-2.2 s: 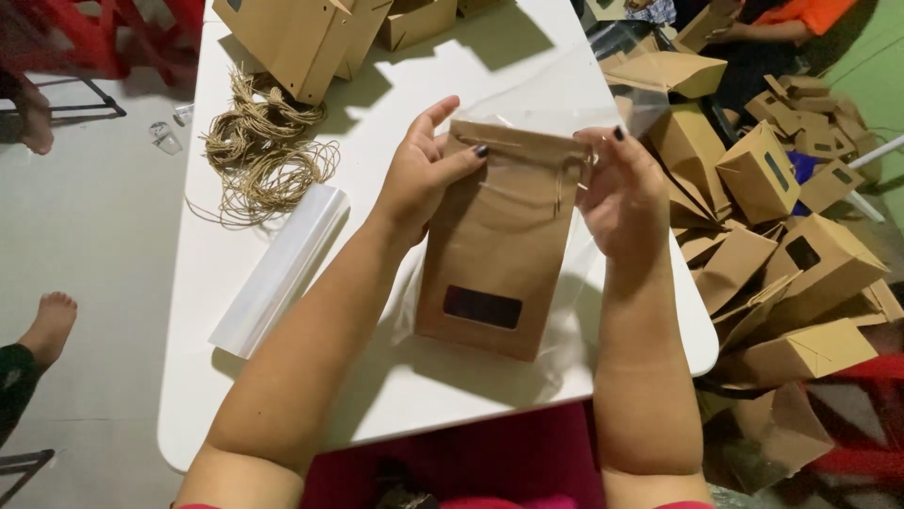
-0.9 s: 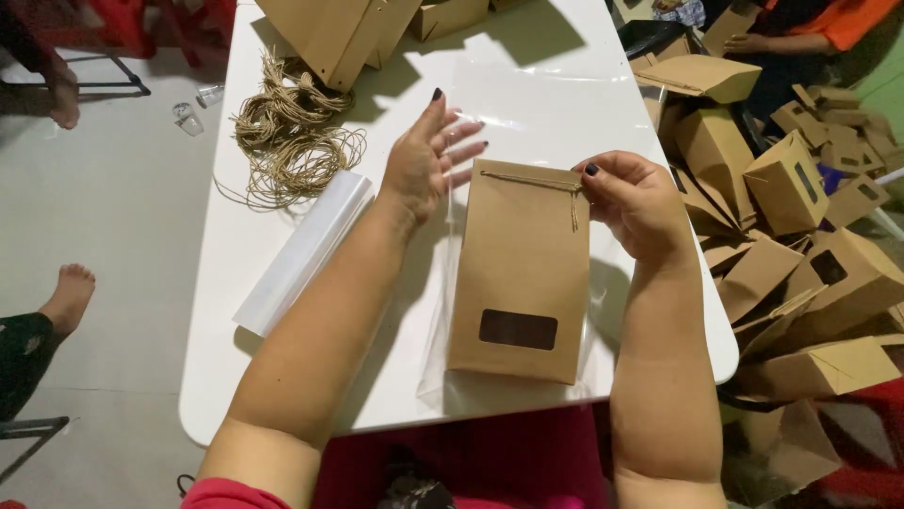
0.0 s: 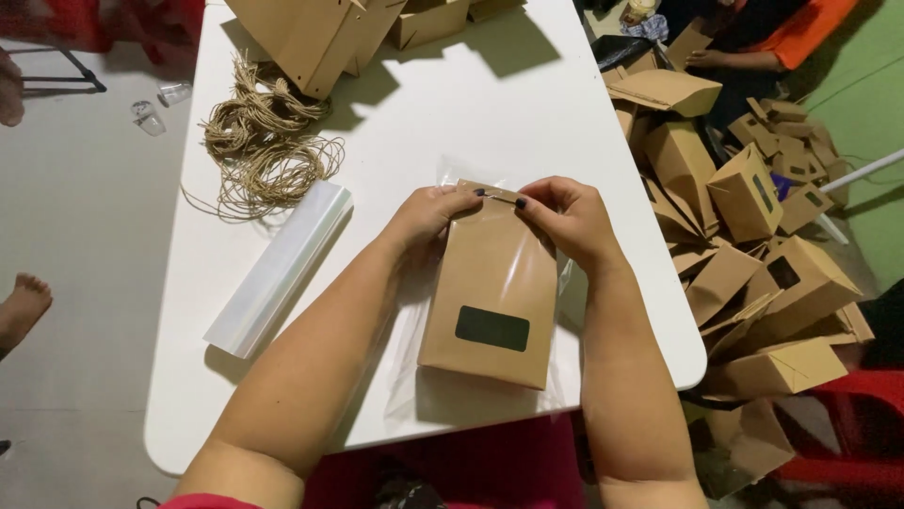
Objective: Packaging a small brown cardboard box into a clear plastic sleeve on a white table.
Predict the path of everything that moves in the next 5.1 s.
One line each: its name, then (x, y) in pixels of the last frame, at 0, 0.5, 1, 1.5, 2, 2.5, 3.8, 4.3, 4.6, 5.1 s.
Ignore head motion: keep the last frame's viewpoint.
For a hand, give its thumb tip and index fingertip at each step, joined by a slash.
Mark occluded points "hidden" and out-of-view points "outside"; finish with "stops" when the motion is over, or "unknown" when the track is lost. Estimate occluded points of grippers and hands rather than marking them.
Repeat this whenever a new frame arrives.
brown cardboard window box with twine: (496, 287) (500, 285) (520, 267) (506, 262) (499, 258) (619, 475) (780, 433) (758, 420) stops
clear plastic sleeve: (489, 290) (492, 293) (514, 278) (498, 271) (491, 265) (603, 467) (779, 445) (763, 434) stops
left hand: (497, 202)/(494, 201) (460, 170)/(465, 189) (496, 213)/(497, 195) (482, 202)/(484, 190) (487, 227)/(483, 189) (542, 255)/(562, 230) (704, 374)/(712, 370) stops
right hand: (521, 202)/(521, 193) (532, 210)/(536, 210) (549, 195)/(553, 191) (541, 194)/(545, 191) (561, 204)/(563, 206) (702, 442)/(694, 428) outside (690, 448)/(707, 447) (689, 428)/(694, 414) (826, 495)/(828, 483)

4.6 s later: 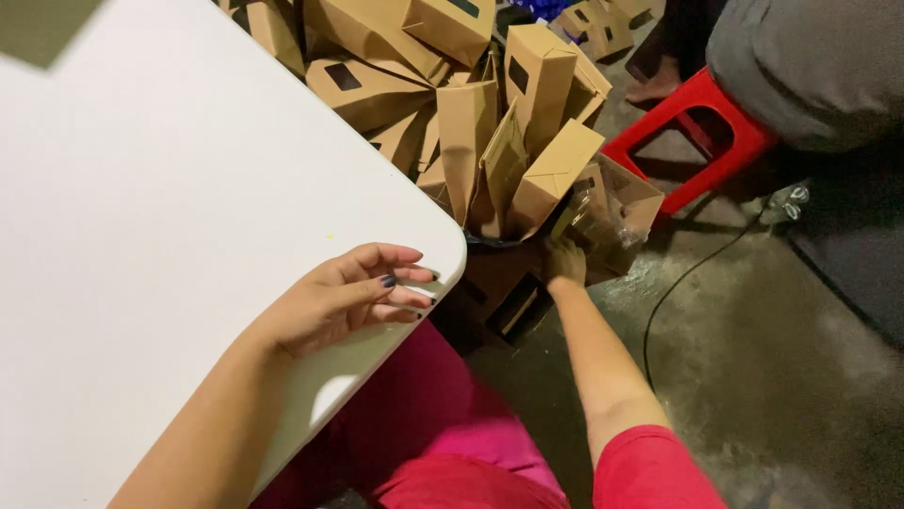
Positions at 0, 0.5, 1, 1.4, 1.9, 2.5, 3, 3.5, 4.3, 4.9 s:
brown cardboard window box with knotted twine: hidden (591, 274) (377, 427) outside outside (46, 457) outside outside stops
rolled bundle of clear plastic sleeves: outside outside outside outside outside outside (4, 432) (26, 412) (132, 347) (123, 331)
left hand: (386, 283)/(416, 260) (385, 284)/(414, 263) (395, 295)/(399, 263) (143, 347)/(147, 316) (85, 340)/(94, 315) outside outside outside outside outside
right hand: (544, 256)/(542, 240) (635, 253)/(630, 243) (472, 282)/(463, 272) (427, 202)/(421, 196) (88, 300)/(105, 284) (168, 225)/(174, 219) (127, 239)/(83, 195) (85, 255)/(66, 232) (67, 418)/(99, 398) (68, 366)/(100, 359)

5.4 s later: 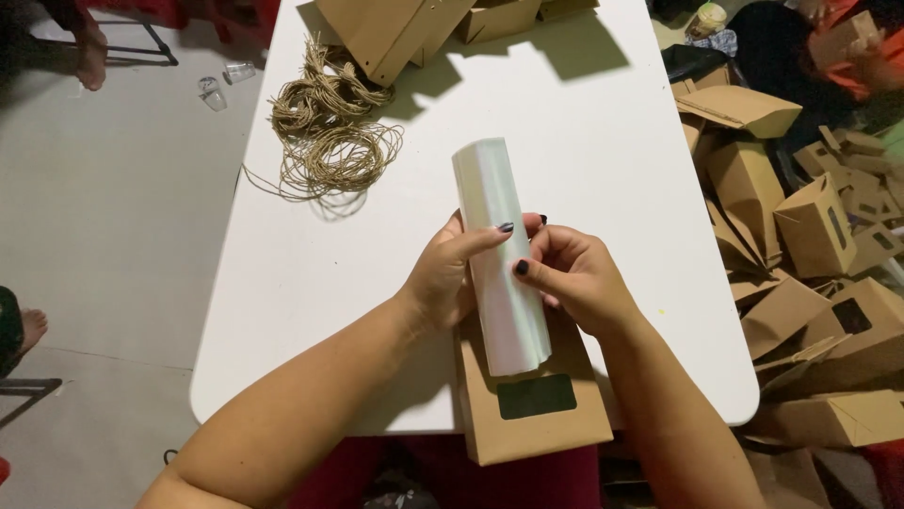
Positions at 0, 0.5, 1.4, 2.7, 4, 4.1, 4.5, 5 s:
rolled bundle of clear plastic sleeves: (501, 256) (502, 256) (505, 265) (488, 274) (448, 262) (438, 258) (382, 255) (347, 264)
clear plastic sleeve: hidden hidden (521, 267) (536, 261) (558, 232) (562, 230) (574, 212) (567, 216)
left hand: (518, 225)/(509, 203) (508, 224)/(498, 206) (517, 221)/(504, 214) (511, 230)/(515, 212) (476, 226)/(486, 200) (466, 224)/(477, 199) (424, 226)/(420, 201) (409, 251)/(374, 210)
right hand: (514, 263)/(527, 273) (525, 258)/(520, 268) (523, 254)/(516, 269) (559, 247)/(546, 270) (639, 185)/(614, 200) (647, 183)/(623, 196) (687, 174)/(675, 186) (662, 180)/(643, 194)

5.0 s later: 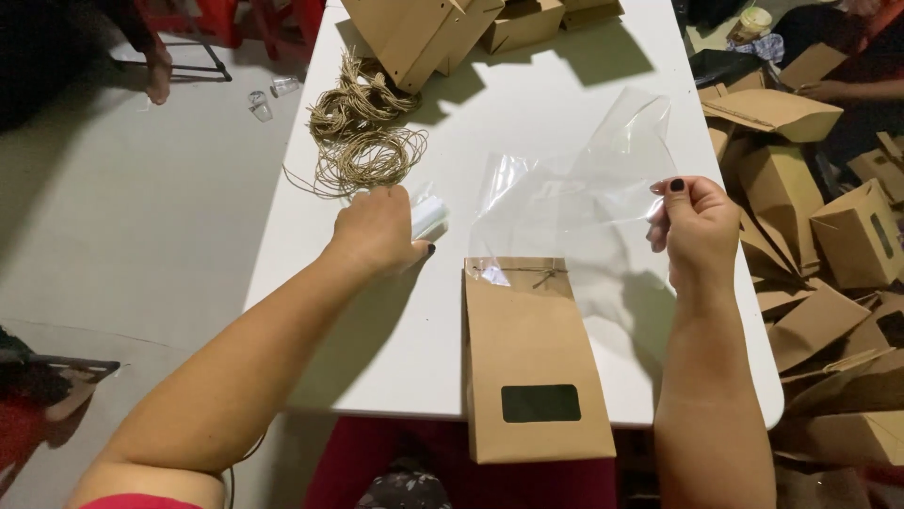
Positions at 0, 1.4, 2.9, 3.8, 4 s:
brown cardboard window box with knotted twine: (533, 361) (533, 361) (622, 214) (642, 327) (630, 326)
clear plastic sleeve: (582, 215) (556, 212) (539, 320) (510, 261) (501, 255)
left hand: (429, 247)/(398, 208) (533, 176)/(541, 180) (564, 311)/(566, 304) (566, 268)/(556, 287) (566, 285)/(560, 301)
right hand: (676, 180)/(657, 193) (604, 210)/(590, 231) (699, 210)/(712, 194) (649, 424)/(720, 391) (623, 438)/(695, 395)

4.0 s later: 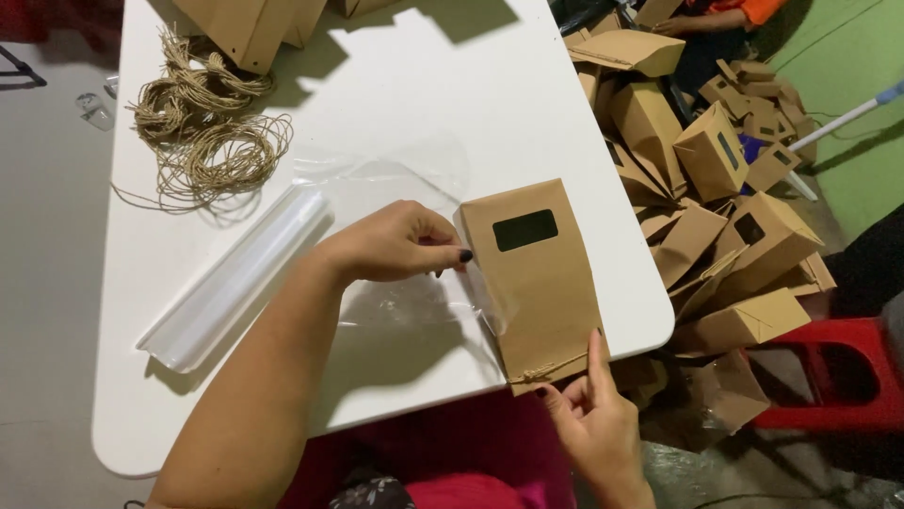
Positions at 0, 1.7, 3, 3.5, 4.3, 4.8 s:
clear plastic sleeve: (393, 238) (385, 307) (420, 338) (408, 295) (389, 279) (376, 300)
left hand: (465, 256)/(463, 272) (442, 385)/(446, 381) (438, 425)/(452, 417) (451, 397)/(461, 396) (433, 344)/(429, 341) (401, 356)/(416, 356)
right hand: (548, 388)/(603, 331) outside unknown

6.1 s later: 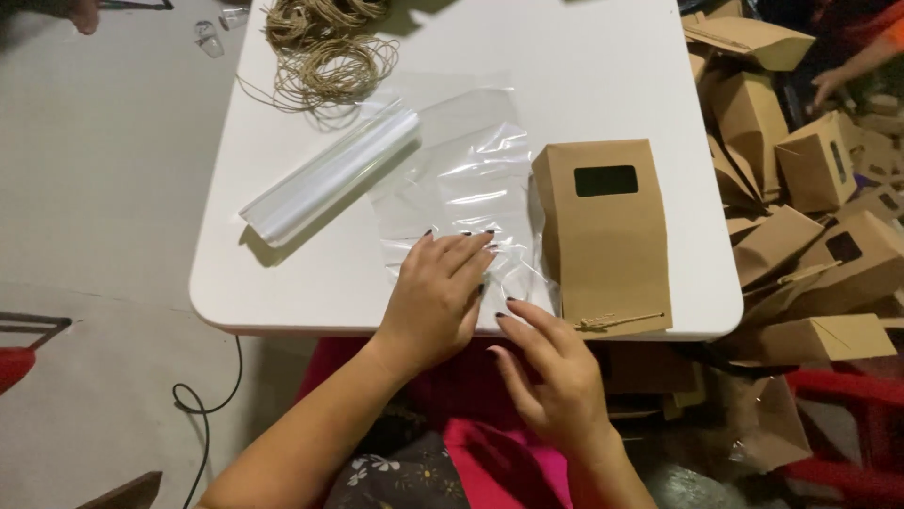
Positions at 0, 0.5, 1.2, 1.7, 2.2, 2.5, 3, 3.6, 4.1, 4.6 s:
brown cardboard window box with knotted twine: (607, 236) (605, 235) (603, 229) (603, 225) (601, 225) (600, 224) (592, 227) (595, 231) (623, 256) (624, 255)
clear plastic sleeve: (452, 191) (462, 195) (461, 212) (464, 203) (463, 200) (463, 196) (454, 199) (454, 203) (509, 212) (467, 202)
left hand: (477, 292)/(493, 252) (475, 297)/(497, 255) (513, 298)/(485, 318) (549, 316)/(547, 306) (544, 312)/(533, 309) (545, 312)/(534, 308) (533, 308)/(538, 268) (522, 297)/(534, 293) (508, 194)/(507, 185) (499, 339)/(505, 286)
right hand: (506, 348)/(508, 322) (622, 339)/(615, 348) (581, 314)/(581, 313) (570, 314)/(573, 315) (569, 315)/(573, 317) (570, 311)/(572, 316) (624, 330)/(627, 329) (610, 323)/(614, 348) (637, 351)/(630, 365) (571, 364)/(559, 363)

